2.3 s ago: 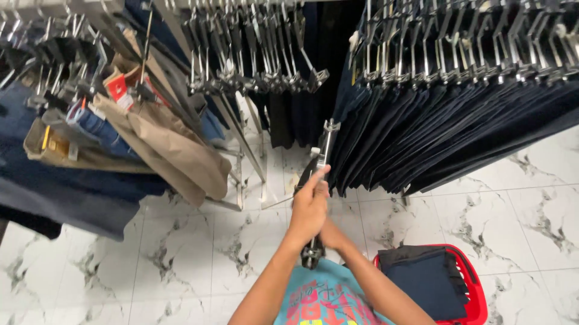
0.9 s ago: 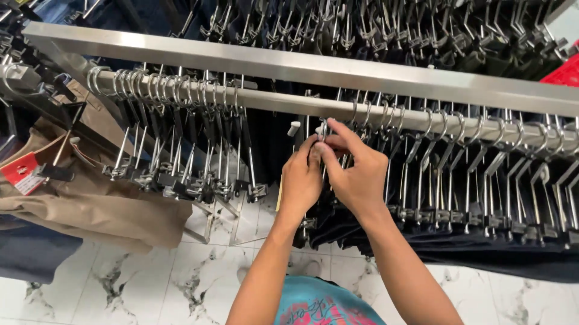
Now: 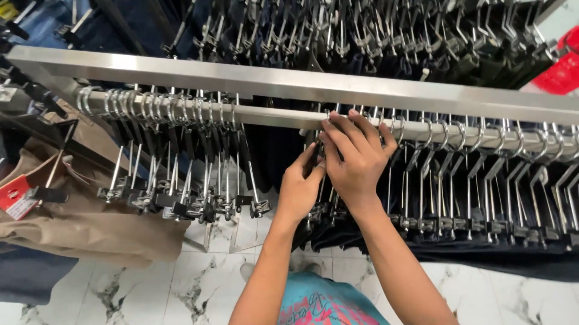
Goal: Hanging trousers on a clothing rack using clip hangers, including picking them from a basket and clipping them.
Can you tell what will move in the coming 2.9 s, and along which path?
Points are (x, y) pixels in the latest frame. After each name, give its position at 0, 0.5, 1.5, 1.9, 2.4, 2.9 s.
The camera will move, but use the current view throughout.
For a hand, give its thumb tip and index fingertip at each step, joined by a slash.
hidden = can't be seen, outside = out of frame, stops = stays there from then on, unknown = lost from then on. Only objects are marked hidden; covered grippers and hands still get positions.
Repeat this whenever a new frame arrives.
black trousers on a clip hanger: (317, 176) (315, 185) (304, 188) (303, 189) (309, 189) (309, 187)
left hand: (325, 164)/(315, 145) (316, 221)/(319, 195) (316, 231)/(308, 199) (316, 235)/(313, 209) (318, 233)/(308, 208) (316, 230)/(311, 207)
right hand: (319, 128)/(324, 120) (327, 219)/(324, 203) (317, 218)/(318, 200) (324, 220)/(321, 205) (321, 218)/(322, 206) (314, 227)/(322, 213)

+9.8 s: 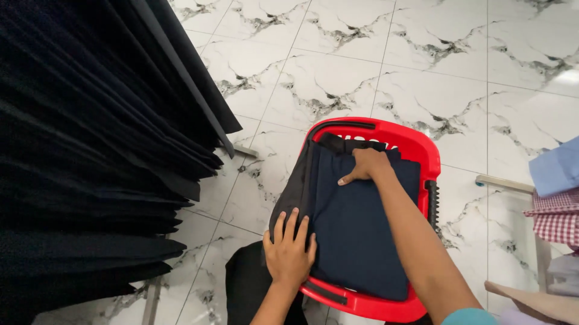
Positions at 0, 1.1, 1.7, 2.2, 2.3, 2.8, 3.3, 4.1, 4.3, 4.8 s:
folded navy trousers: (362, 226) outside (398, 288) (389, 298) (389, 302) outside (328, 295) (319, 302) (316, 298) (320, 263)
dark gray trousers with label: (291, 199) (291, 199) (291, 199) (291, 199) (291, 199) (291, 199) (365, 202) (347, 203) (360, 201) (396, 206)
left hand: (311, 236)/(304, 217) (309, 239)/(284, 237) (294, 250)/(296, 234) (309, 263)/(301, 251) (309, 268)/(306, 251) (300, 218)/(275, 199) (298, 232)/(267, 211) (302, 249)/(270, 231) (304, 250)/(270, 229) (294, 245)/(267, 225)
right hand: (343, 186)/(358, 164) (375, 235)/(368, 220) (400, 232)/(433, 225) (370, 261)/(399, 235) (367, 260)/(400, 228) (322, 272)/(295, 265) (361, 214)/(399, 190) (351, 234)/(357, 221) (337, 232)/(348, 235) (374, 205)/(380, 208)

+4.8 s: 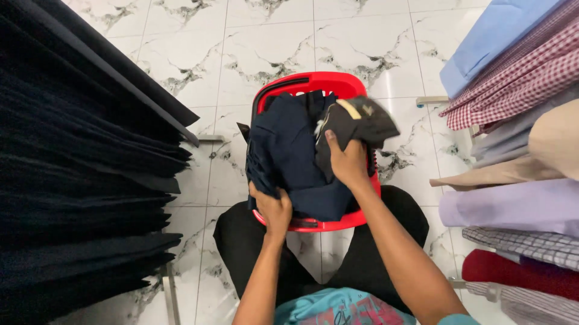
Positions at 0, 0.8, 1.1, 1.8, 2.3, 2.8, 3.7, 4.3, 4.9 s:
folded navy trousers: (289, 158) (271, 154) stops
dark gray trousers with label: (353, 131) outside outside hidden hidden outside outside outside outside
left hand: (279, 189)/(252, 178) (348, 135)/(325, 123) outside outside/(84, 298) unknown
right hand: (331, 128)/(339, 134) outside (516, 86)/(454, 36) unknown

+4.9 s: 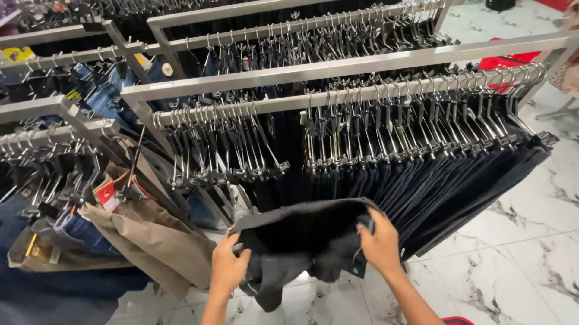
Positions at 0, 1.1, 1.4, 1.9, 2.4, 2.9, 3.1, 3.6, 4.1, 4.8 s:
dark gray trousers with label: (303, 244) (293, 264) (301, 262) (302, 251) (297, 246) (295, 247) (300, 244) (324, 238) (311, 245) (301, 262)
left hand: (245, 252)/(240, 233) (232, 260)/(238, 247) (245, 267)/(257, 253) (234, 262)/(238, 247) (248, 265)/(246, 241) (257, 269)/(251, 246) (275, 286)/(271, 263) (287, 216)/(283, 206) (306, 224)/(298, 200) (259, 250)/(262, 227)
right hand: (362, 229)/(367, 207) (350, 246)/(346, 235) (359, 292)/(349, 276) (362, 246)/(368, 226) (352, 245)/(348, 224) (346, 249)/(331, 237) (345, 221)/(329, 206) (360, 206)/(360, 202) (319, 301)/(320, 272) (355, 285)/(349, 266)

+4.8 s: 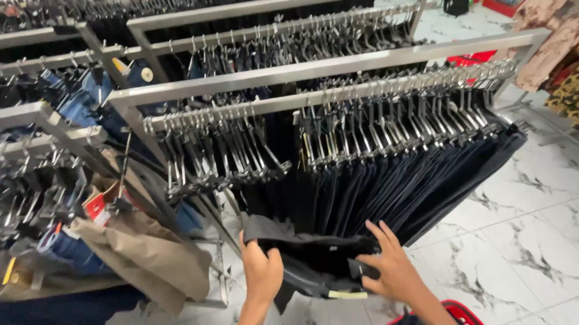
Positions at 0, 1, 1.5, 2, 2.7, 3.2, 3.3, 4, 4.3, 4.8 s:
dark gray trousers with label: (312, 262) (294, 265) (308, 258) (321, 256) (322, 271) (319, 257) (310, 264) (313, 275) (322, 266) (321, 241)
left hand: (270, 254)/(270, 230) (246, 286)/(248, 260) (268, 289)/(268, 254) (296, 272)/(304, 262) (289, 259)/(290, 252) (281, 282)/(281, 277) (287, 275)/(283, 267) (281, 293)/(280, 287) (300, 286)/(265, 261) (320, 238)/(317, 250)
right hand: (364, 279)/(356, 260) (351, 242)/(353, 236) (345, 274)/(336, 254) (343, 260)/(343, 262) (353, 251)/(355, 256) (370, 231)/(367, 225) (346, 248)/(349, 249) (350, 254)/(347, 251) (359, 270)/(349, 259) (324, 276)/(350, 231)

